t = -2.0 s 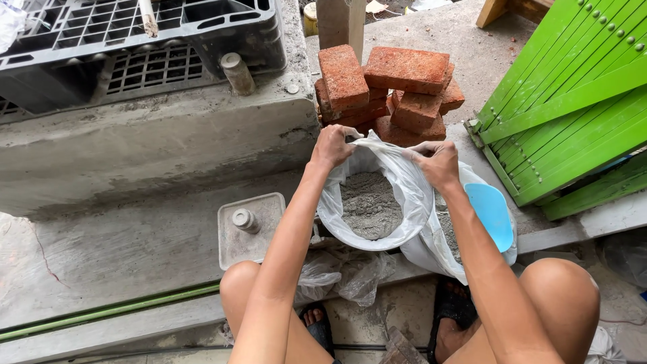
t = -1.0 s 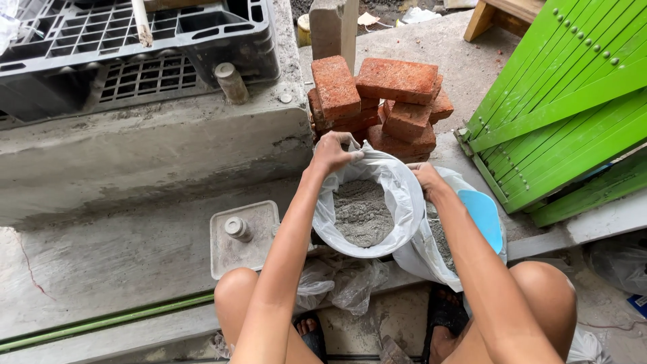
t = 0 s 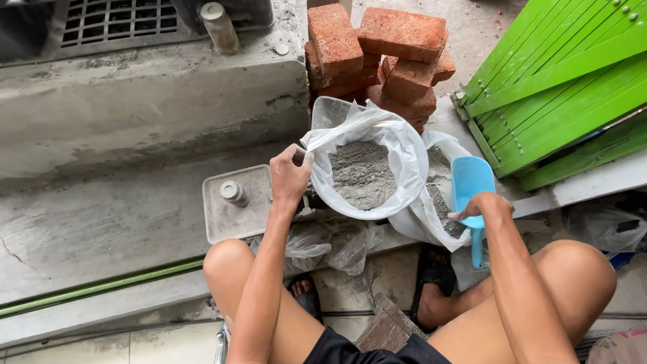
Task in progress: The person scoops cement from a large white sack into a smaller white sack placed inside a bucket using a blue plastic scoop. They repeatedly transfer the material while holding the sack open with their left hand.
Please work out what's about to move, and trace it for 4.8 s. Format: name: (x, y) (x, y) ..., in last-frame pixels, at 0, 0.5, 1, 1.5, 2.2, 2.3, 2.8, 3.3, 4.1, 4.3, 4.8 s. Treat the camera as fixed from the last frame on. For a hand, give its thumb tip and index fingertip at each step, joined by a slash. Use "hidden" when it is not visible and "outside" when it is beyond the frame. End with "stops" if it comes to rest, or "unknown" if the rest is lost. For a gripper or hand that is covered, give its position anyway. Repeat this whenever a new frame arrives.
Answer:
blue plastic scoop: (472, 187) (466, 191) (480, 185) (521, 197) (499, 201) (498, 200) (480, 203) (476, 206) (502, 201) (511, 191) (507, 149)
left hand: (311, 155)/(308, 161) (315, 163)/(305, 178) (383, 191)/(379, 182) (500, 234)/(481, 221) (426, 207)/(414, 200) (425, 204)/(416, 196) (432, 191)/(430, 182) (439, 193)/(434, 183) (485, 189)/(487, 183) (485, 185)/(489, 179) (403, 159)/(405, 152)
right hand: (457, 222)/(482, 218) (477, 216)/(501, 198) (482, 213)/(506, 208) (520, 209)/(534, 227) (494, 210)/(501, 214) (490, 211)/(499, 213) (472, 218)/(482, 218) (467, 214)/(470, 226) (506, 215)/(505, 228) (519, 205)/(519, 214) (525, 164)/(552, 173)

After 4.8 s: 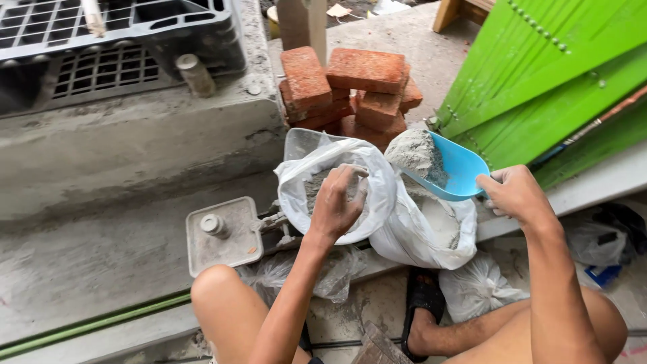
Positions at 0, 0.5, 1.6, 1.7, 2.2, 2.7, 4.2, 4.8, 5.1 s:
blue plastic scoop: (452, 170) (380, 174) (372, 177) (373, 176) (378, 174) (376, 177) (378, 180) (374, 176) (375, 175)
small white plastic sack: (339, 185) (339, 201) stops
left hand: (364, 184)/(366, 177) (313, 191)/(308, 182) (292, 200)/(302, 178) (296, 199)/(305, 177) (301, 200)/(309, 179) (302, 200)/(304, 180) (303, 197)/(306, 185) (301, 198)/(295, 181) (301, 198)/(296, 182)
right hand: (482, 183)/(505, 190) (408, 177)/(418, 190) (395, 178)/(403, 187) (395, 178)/(403, 185) (399, 176)/(409, 186) (399, 177)/(403, 187) (401, 185)/(410, 185) (393, 179)/(401, 174) (394, 178)/(400, 174)

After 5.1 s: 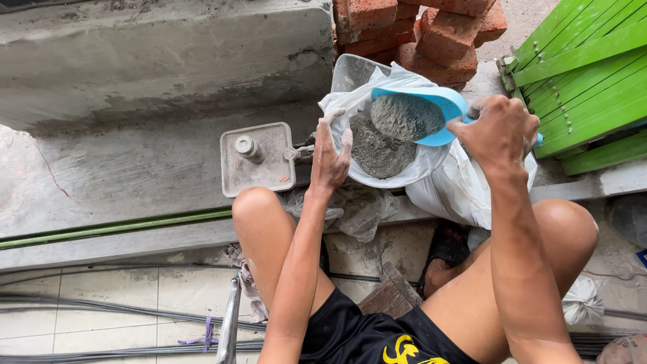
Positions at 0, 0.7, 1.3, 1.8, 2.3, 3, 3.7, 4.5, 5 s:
blue plastic scoop: (433, 115) (434, 116) (438, 114) (438, 113) (434, 113) (431, 117) (409, 130) (418, 118) (467, 98)
left hand: (345, 132)/(343, 112) (347, 131)/(344, 112) (345, 131)/(343, 112) (346, 131)/(344, 113) (345, 131)/(345, 113) (354, 136)/(351, 117) (360, 137)/(357, 103) (355, 133)/(358, 131) (416, 146)/(419, 141)
right hand: (455, 122)/(464, 117) (456, 124)/(464, 124) (465, 122)/(473, 121) (460, 124)/(469, 128) (462, 126)/(469, 122) (459, 117)/(476, 127) (438, 160)/(444, 143) (453, 106)/(456, 96) (494, 106)/(491, 94)

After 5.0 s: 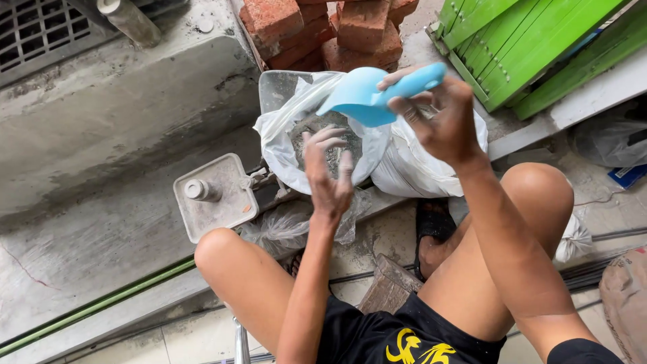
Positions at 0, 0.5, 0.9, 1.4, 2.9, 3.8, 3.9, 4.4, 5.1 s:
blue plastic scoop: (365, 97) (484, 77) (483, 110) (475, 124) (460, 147) (445, 148) (443, 149) (449, 154) (460, 152)
left hand: (345, 150)/(347, 144) (446, 164)/(443, 157) (437, 200)/(432, 186) (423, 190)/(425, 180) (412, 186)/(420, 183) (408, 184)/(421, 177) (407, 187)/(422, 177) (408, 191)/(418, 168) (408, 191)/(413, 182)
right hand: (389, 100)/(387, 86) (549, 51)/(554, 42) (513, 86)/(517, 80) (506, 101)/(504, 104) (492, 119)/(494, 138) (470, 126)/(471, 145) (473, 126)/(473, 145) (485, 127)/(482, 146) (503, 127)/(498, 143)

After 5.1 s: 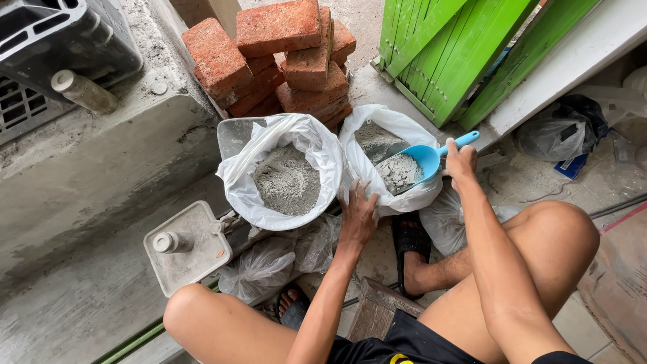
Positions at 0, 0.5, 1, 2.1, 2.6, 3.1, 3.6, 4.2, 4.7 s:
blue plastic scoop: (419, 165) (428, 161) (438, 131) (324, 120) (328, 121) (337, 113) (334, 114) (330, 116) (323, 121)
left hand: (374, 208)/(377, 199) (388, 208)/(385, 196) (390, 184)/(388, 170) (239, 181)/(231, 171) stops
right hand: (451, 137)/(451, 151) (468, 136)/(469, 150) (490, 110)/(493, 124) (351, 76)/(350, 89) (357, 69)/(356, 90) (373, 66)/(374, 89) (372, 69)/(371, 87) (366, 72)/(363, 90) (357, 73)/(356, 92)

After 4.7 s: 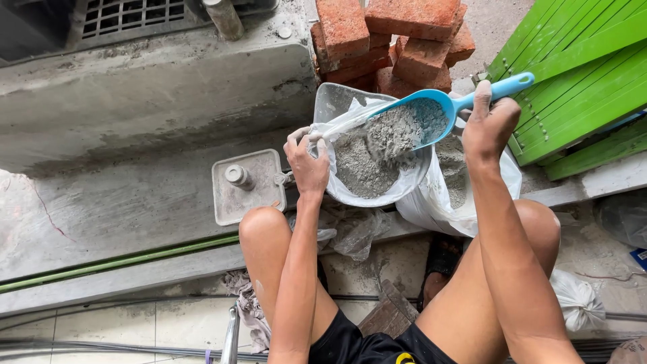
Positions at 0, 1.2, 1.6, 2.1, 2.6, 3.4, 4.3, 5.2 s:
blue plastic scoop: (427, 118) (423, 114) (428, 116) (427, 117) (438, 114) (437, 114) (449, 105) (522, 165)
small white plastic sack: (369, 159) (368, 159) (367, 157) (366, 156) (367, 156) (369, 157) (369, 157) (383, 155)
left hand: (320, 143)/(320, 139) (320, 144)/(319, 139) (320, 144)/(321, 139) (319, 144)/(321, 139) (317, 144)/(320, 138) (317, 143)/(320, 137) (317, 145)/(320, 139) (497, 198)/(510, 191)
right hand: (487, 83)/(473, 102) (482, 81)/(464, 102) (486, 78)/(470, 100) (488, 84)/(466, 101) (505, 81)/(483, 105) (505, 84)/(487, 100) (524, 84)/(509, 97) (563, 131)/(579, 157)

